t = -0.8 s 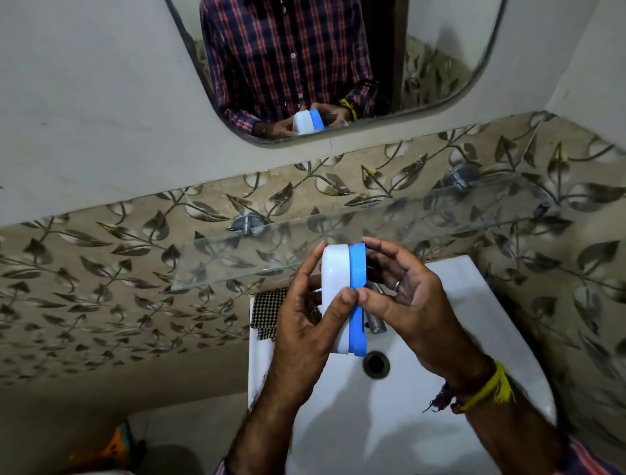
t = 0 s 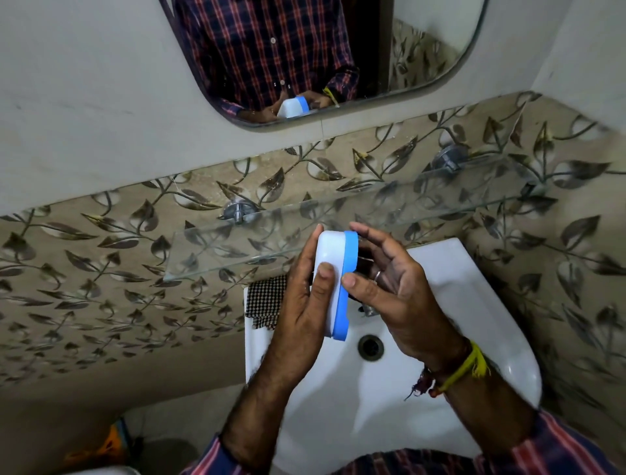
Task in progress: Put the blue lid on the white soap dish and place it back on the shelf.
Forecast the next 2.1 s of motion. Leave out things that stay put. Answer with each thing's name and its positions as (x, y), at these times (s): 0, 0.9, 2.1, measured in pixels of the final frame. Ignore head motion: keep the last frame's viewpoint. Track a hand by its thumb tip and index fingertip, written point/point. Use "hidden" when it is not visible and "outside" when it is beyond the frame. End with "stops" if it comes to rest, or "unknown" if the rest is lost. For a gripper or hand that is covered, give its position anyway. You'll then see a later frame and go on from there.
white soap dish with blue lid: (335, 282) (336, 198) (345, 205)
left hand: (327, 265)/(323, 230) (334, 238)/(303, 179) (332, 239)/(300, 180)
right hand: (344, 277)/(353, 229) (361, 212)/(371, 175) (375, 226)/(382, 187)

